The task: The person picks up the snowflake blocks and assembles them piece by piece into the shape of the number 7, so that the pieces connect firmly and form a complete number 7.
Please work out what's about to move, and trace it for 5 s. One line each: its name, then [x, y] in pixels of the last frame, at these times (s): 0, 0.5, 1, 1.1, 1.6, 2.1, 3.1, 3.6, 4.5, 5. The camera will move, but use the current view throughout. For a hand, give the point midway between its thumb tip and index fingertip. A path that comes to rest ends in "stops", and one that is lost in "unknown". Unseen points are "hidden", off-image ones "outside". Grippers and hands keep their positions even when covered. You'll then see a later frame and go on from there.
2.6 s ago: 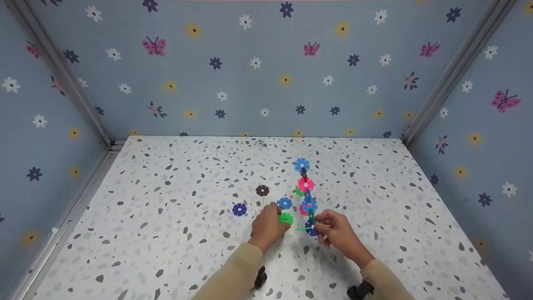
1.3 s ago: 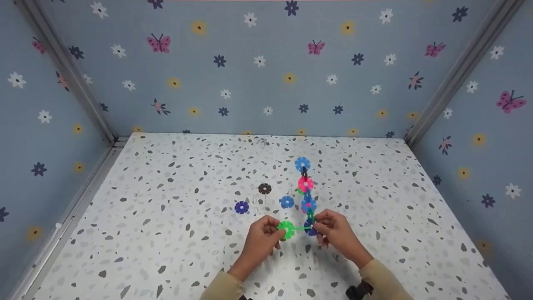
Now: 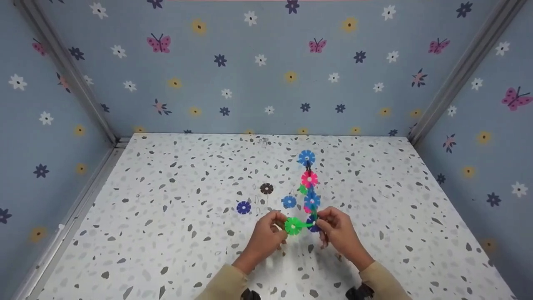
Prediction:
multicolored snowflake block chain: [311, 194] [324, 191] [322, 192] [321, 192] [317, 194] [314, 196] [308, 199] [310, 200] [317, 197] [315, 197]
green snowflake block: [293, 226] [305, 220] [303, 222] [302, 222] [299, 224] [297, 226] [296, 232] [298, 232] [303, 229] [302, 228]
dark blue snowflake block: [243, 208] [245, 205] [246, 210] [247, 213] [264, 223] [280, 227] [286, 236] [287, 236] [292, 232] [291, 231]
light blue snowflake block: [289, 202] [289, 202] [289, 202] [289, 202] [289, 202] [289, 202] [289, 202] [289, 202] [289, 205] [287, 216]
left hand: [280, 222] [241, 197] [242, 206] [244, 208] [260, 216] [272, 226] [277, 235] [279, 231] [285, 201] [281, 209]
right hand: [311, 215] [321, 211] [320, 213] [319, 213] [316, 214] [315, 216] [310, 218] [313, 218] [319, 216] [317, 215]

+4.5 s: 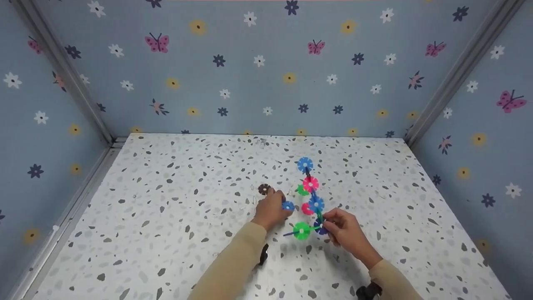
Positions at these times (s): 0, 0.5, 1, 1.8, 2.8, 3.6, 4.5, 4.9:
multicolored snowflake block chain: [315, 198] [313, 198] [318, 192] [316, 191] [319, 190] [335, 182] stops
green snowflake block: [301, 230] [300, 229] [305, 223] [302, 223] [300, 220] [314, 209] stops
dark blue snowflake block: [291, 233] [290, 231] [294, 225] [292, 225] [289, 221] [304, 209] stops
light blue snowflake block: [287, 206] [286, 216] [278, 226] [279, 227] [279, 220] [293, 209] stops
left hand: [283, 202] [279, 209] [272, 219] [272, 218] [273, 215] [285, 196] [303, 203] [295, 207]
right hand: [317, 217] [315, 216] [321, 210] [317, 210] [317, 212] [331, 202] stops

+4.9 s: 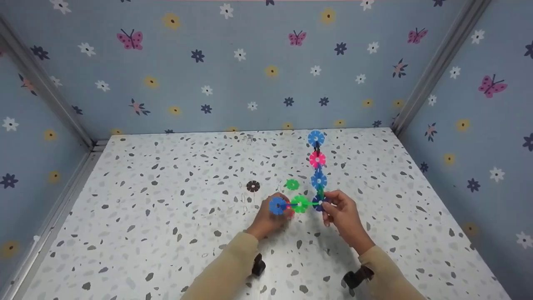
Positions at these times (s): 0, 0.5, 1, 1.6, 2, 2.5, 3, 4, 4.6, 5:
pink snowflake block: [289, 210] [258, 207] [259, 212] [263, 217] [269, 218] [272, 210] [271, 210] [272, 210] [272, 210] [271, 215]
brown snowflake block: [253, 186] [253, 186] [253, 186] [253, 186] [253, 186] [253, 186] [253, 186] [250, 195] [254, 212] [259, 215]
left hand: [283, 203] [253, 200] [254, 207] [257, 215] [262, 216] [252, 200] [247, 179] [246, 191] [248, 203] [253, 208]

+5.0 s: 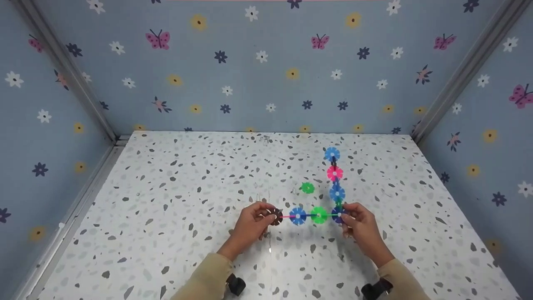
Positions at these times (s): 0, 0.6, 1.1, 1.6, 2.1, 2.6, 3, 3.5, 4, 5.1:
multicolored snowflake block chain: [336, 188] [340, 187] [341, 189] [341, 191] [344, 189] [356, 183] [357, 181] [357, 182] [353, 183] [348, 185]
green snowflake block: [319, 215] [323, 216] [323, 218] [323, 218] [324, 215] [335, 208] [337, 207] [336, 208] [333, 209] [329, 211]
dark blue snowflake block: [309, 216] [312, 216] [312, 218] [312, 218] [313, 215] [325, 206] [327, 206] [326, 207] [323, 209] [319, 210]
light blue snowflake block: [297, 216] [301, 217] [301, 218] [301, 217] [303, 215] [314, 205] [316, 205] [315, 206] [312, 209] [307, 210]
pink snowflake block: [286, 217] [289, 218] [290, 218] [290, 218] [292, 216] [304, 204] [305, 204] [304, 206] [301, 208] [297, 211]
brown snowflake block: [275, 217] [278, 218] [280, 218] [280, 218] [282, 214] [293, 203] [295, 203] [293, 206] [290, 208] [286, 210]
green snowflake block: [307, 188] [307, 188] [307, 188] [307, 188] [307, 188] [307, 188] [307, 188] [295, 198] [283, 208] [269, 212]
left hand: [269, 209] [273, 211] [274, 211] [276, 211] [277, 208] [285, 195] [303, 190] [296, 196] [280, 207] [268, 208]
right hand: [336, 207] [340, 207] [339, 209] [339, 212] [341, 209] [350, 204] [354, 202] [353, 202] [350, 204] [345, 205]

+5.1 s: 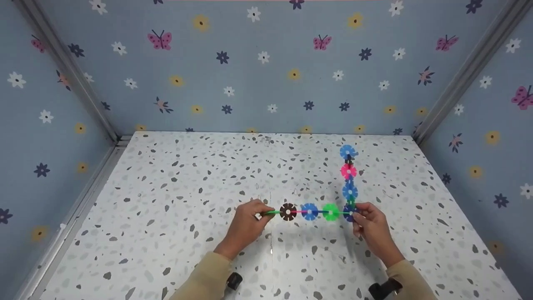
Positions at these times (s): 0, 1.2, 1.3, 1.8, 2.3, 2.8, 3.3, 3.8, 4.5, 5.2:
multicolored snowflake block chain: [350, 187] [349, 189] [348, 190] [344, 191] [343, 192] [343, 192] [344, 192] [343, 178] [329, 181] [325, 174]
dark blue snowflake block: [321, 212] [322, 218] [322, 219] [320, 220] [318, 222] [320, 225] [319, 222] [324, 217] [318, 224] [313, 220]
light blue snowflake block: [309, 212] [311, 217] [310, 219] [309, 220] [308, 223] [309, 226] [309, 224] [313, 221] [307, 231] [304, 227]
pink snowflake block: [299, 212] [300, 218] [300, 221] [299, 221] [298, 224] [298, 228] [299, 226] [302, 225] [297, 238] [295, 233]
brown snowflake block: [287, 212] [289, 219] [289, 222] [288, 221] [286, 225] [286, 229] [287, 228] [292, 229] [288, 245] hidden
green snowflake block: [271, 213] [278, 221] [278, 223] [276, 222] [275, 226] [275, 231] [276, 230] [280, 234] [282, 224] [289, 222]
left hand: [270, 210] [270, 218] [270, 220] [270, 221] [267, 225] [267, 229] [269, 229] [275, 232] [280, 218] [288, 217]
right hand: [347, 206] [347, 210] [348, 210] [345, 212] [345, 212] [345, 213] [346, 211] [349, 194] [341, 195] [339, 191]

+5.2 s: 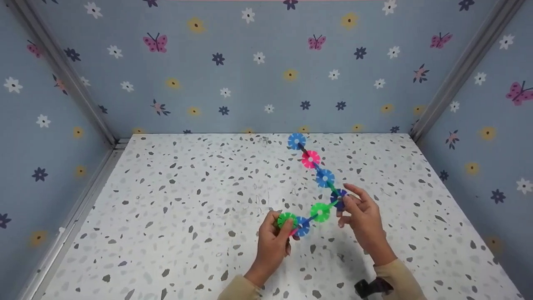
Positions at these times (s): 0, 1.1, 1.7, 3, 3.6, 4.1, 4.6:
multicolored snowflake block chain: [321, 173] [319, 166] [337, 164] [336, 158] [329, 159] [306, 167] hidden
green snowflake block: [320, 212] [324, 200] [338, 197] [336, 196] [332, 197] [320, 199] hidden
dark blue snowflake block: [311, 219] [316, 209] [328, 203] [326, 203] [322, 204] [316, 208] hidden
light blue snowflake block: [301, 226] [307, 217] [318, 209] [316, 210] [313, 212] [310, 218] hidden
pink snowflake block: [293, 232] [300, 226] [309, 216] [306, 218] [305, 220] [305, 229] hidden
brown snowflake block: hidden [291, 234] [299, 222] [297, 226] [296, 229] [300, 240] hidden
green snowflake block: [286, 222] [280, 220] [285, 231] [287, 236] [287, 239] [295, 252] hidden
left hand: [285, 216] [280, 214] [283, 227] [285, 234] [284, 236] [292, 251] unknown
right hand: [336, 189] [300, 217] [312, 211] [310, 214] [307, 215] [307, 221] unknown

